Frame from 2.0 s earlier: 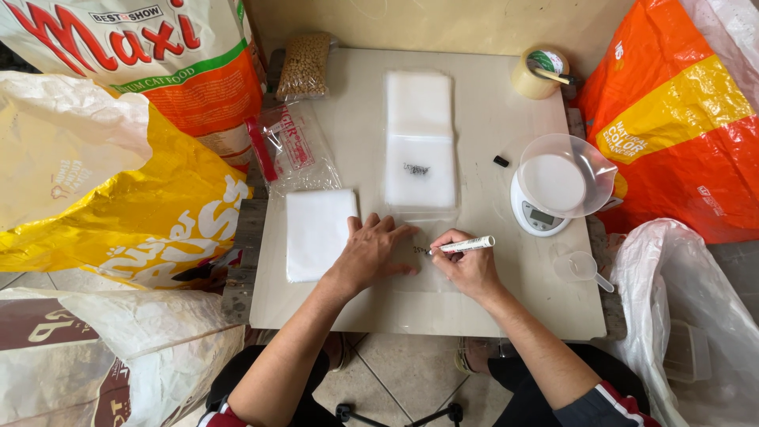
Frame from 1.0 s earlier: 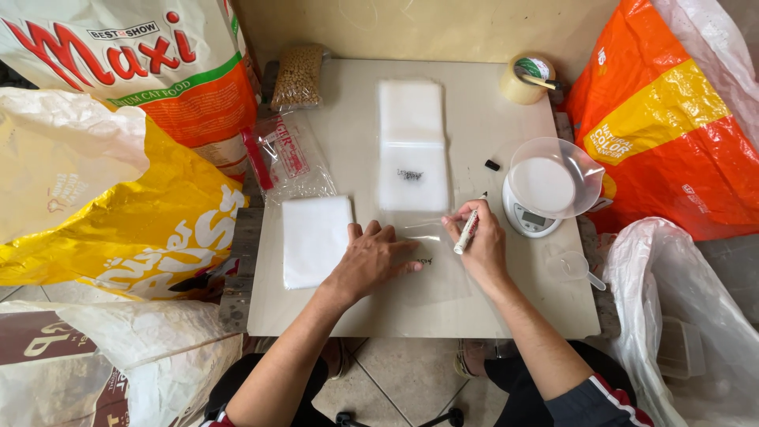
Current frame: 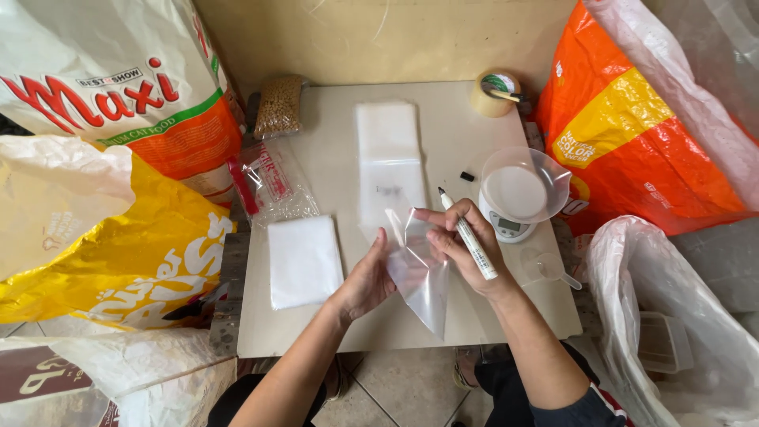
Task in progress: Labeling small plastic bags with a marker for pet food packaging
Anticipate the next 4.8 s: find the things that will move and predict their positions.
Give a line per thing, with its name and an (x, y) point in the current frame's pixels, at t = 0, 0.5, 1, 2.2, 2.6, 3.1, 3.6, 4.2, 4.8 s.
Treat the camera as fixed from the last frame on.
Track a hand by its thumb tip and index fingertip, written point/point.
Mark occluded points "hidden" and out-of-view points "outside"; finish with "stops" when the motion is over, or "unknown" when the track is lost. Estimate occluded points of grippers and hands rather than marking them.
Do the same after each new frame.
white permanent marker: (470, 237) (471, 217) (449, 226) (413, 261) (417, 258) (413, 260) (414, 258) (433, 235) (479, 212)
small clear plastic bag: (417, 268) (389, 218) (381, 179) (392, 172) stops
small clear plastic bag: hidden hidden hidden (304, 263) (307, 265) (305, 248) (299, 217) (333, 128) (411, 153)
left hand: (383, 222)/(430, 248) (395, 148)/(392, 149) (384, 120)/(382, 123) (311, 294)/(308, 261) (299, 263)/(302, 258) (312, 225)/(290, 206) (276, 169)/(281, 175) (323, 39)/(324, 42) (411, 172)/(409, 175)
right hand: (430, 230)/(451, 227) (452, 199)/(465, 199) (428, 217)/(438, 217) (394, 259)/(399, 255) (399, 256)/(409, 255) (397, 257)/(398, 255) (395, 257)/(406, 253) (416, 225)/(419, 222) (465, 190)/(466, 189)

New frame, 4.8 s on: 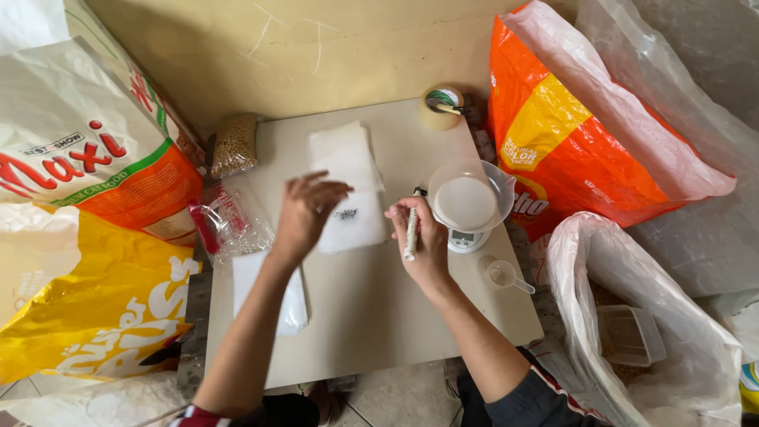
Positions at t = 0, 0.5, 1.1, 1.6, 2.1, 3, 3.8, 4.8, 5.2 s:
white permanent marker: (412, 229) (407, 231) (394, 236) (395, 250) (405, 254) (422, 241) (386, 268) (388, 269) (415, 256)
small clear plastic bag: (347, 178) (355, 242) (359, 282) stops
left hand: (347, 196)/(346, 199) (359, 266)/(368, 263) (367, 312)/(371, 310) (363, 301)/(362, 276) (348, 297)/(342, 269) (349, 304)/(345, 268) stops
right hand: (395, 209)/(397, 208) (387, 214)/(391, 215) (382, 223)/(376, 212) (377, 246)/(369, 246) (385, 246)/(377, 240) (394, 243)/(395, 240) (363, 279)/(361, 276) (363, 280)/(362, 274) (389, 257)/(386, 253)

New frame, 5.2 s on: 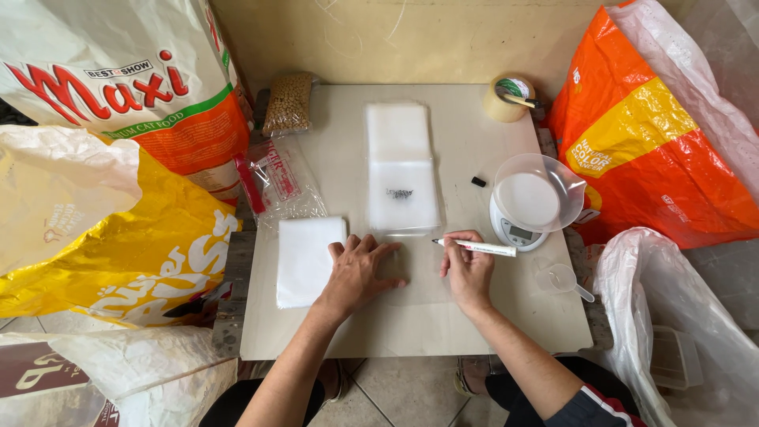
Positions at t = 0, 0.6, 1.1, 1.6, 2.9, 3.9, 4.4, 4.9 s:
white permanent marker: (477, 246) (442, 257) (440, 258) (441, 259) (444, 261) (454, 259) stops
right hand: (448, 242)/(446, 238) (419, 267)/(417, 259) (418, 267)/(415, 259) (417, 267)/(417, 263) (423, 268)/(420, 262) (431, 268)/(427, 263) stops

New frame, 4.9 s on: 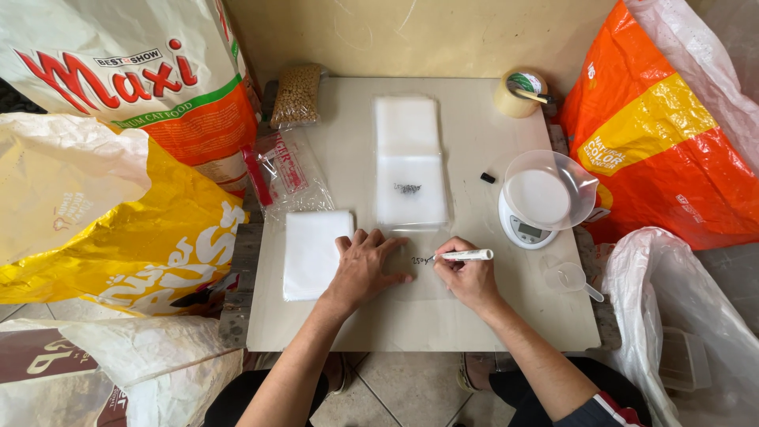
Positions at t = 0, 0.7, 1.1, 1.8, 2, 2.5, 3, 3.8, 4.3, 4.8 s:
white permanent marker: (464, 255) (465, 235) (469, 230) (494, 222) (488, 213) (473, 213) (454, 212) (431, 164) (316, 344) hidden
small clear plastic bag: (417, 262) (432, 271) (436, 257) (433, 230) (405, 202) (408, 170) (405, 169) (414, 168) stops
left hand: (406, 279)/(405, 242) (415, 281)/(412, 258) (408, 243)/(398, 271) (405, 164)/(390, 143) (416, 133)/(386, 99) (402, 118)/(387, 85) (389, 133)/(374, 101) (398, 172)/(380, 154) (331, 282)/(334, 243) (321, 246)/(323, 239)
right hand: (440, 260)/(437, 258) (439, 230)/(456, 222) (445, 227)/(455, 218) (470, 214)/(479, 204) (471, 206)/(484, 195) (457, 210)/(468, 199) (439, 216)/(454, 204) (415, 163)/(431, 159) (324, 396)/(331, 376) unknown

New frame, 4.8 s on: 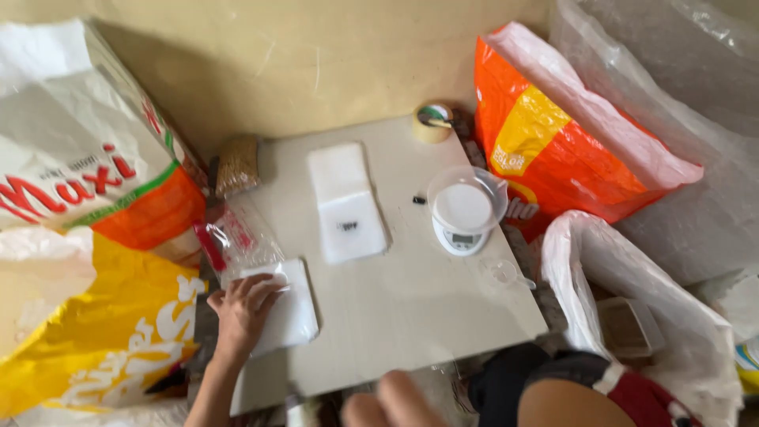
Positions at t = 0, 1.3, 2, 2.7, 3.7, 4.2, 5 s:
white permanent marker: hidden (393, 272) (402, 265) (414, 255) (427, 246) (430, 250) (420, 238)
small clear plastic bag: (277, 304) (273, 294) (261, 263) (261, 171) (348, 214) (358, 249) (363, 276)
left hand: (278, 290)/(279, 283) (262, 273)/(252, 269) (247, 243)/(249, 242) (241, 110)/(239, 112) (362, 238)/(359, 241) (377, 279)/(373, 284) (361, 285)/(358, 273)

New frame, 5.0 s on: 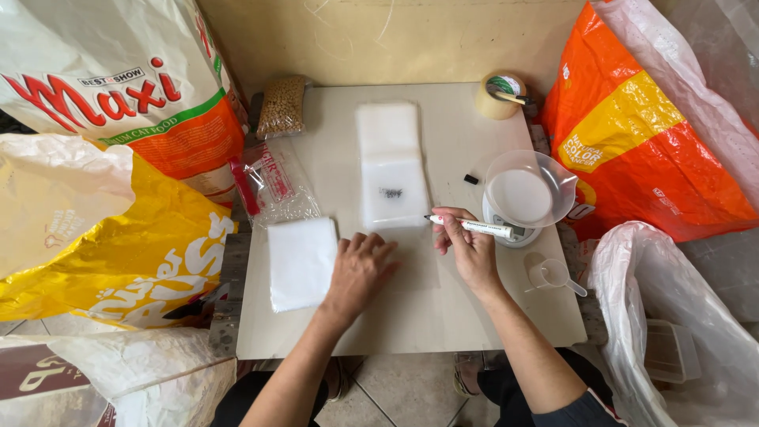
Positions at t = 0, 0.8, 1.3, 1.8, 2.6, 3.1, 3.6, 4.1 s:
white permanent marker: (472, 225) (466, 228) (462, 234) (429, 248) (425, 248) (427, 250) stops
left hand: (396, 262)/(395, 249) (391, 274)/(387, 242) (389, 280)/(388, 248) stops
right hand: (449, 216)/(436, 210) (435, 225)/(432, 221) (429, 231)/(427, 226) (403, 256)/(402, 250) (398, 255)/(398, 250) (402, 258)/(400, 252) stops

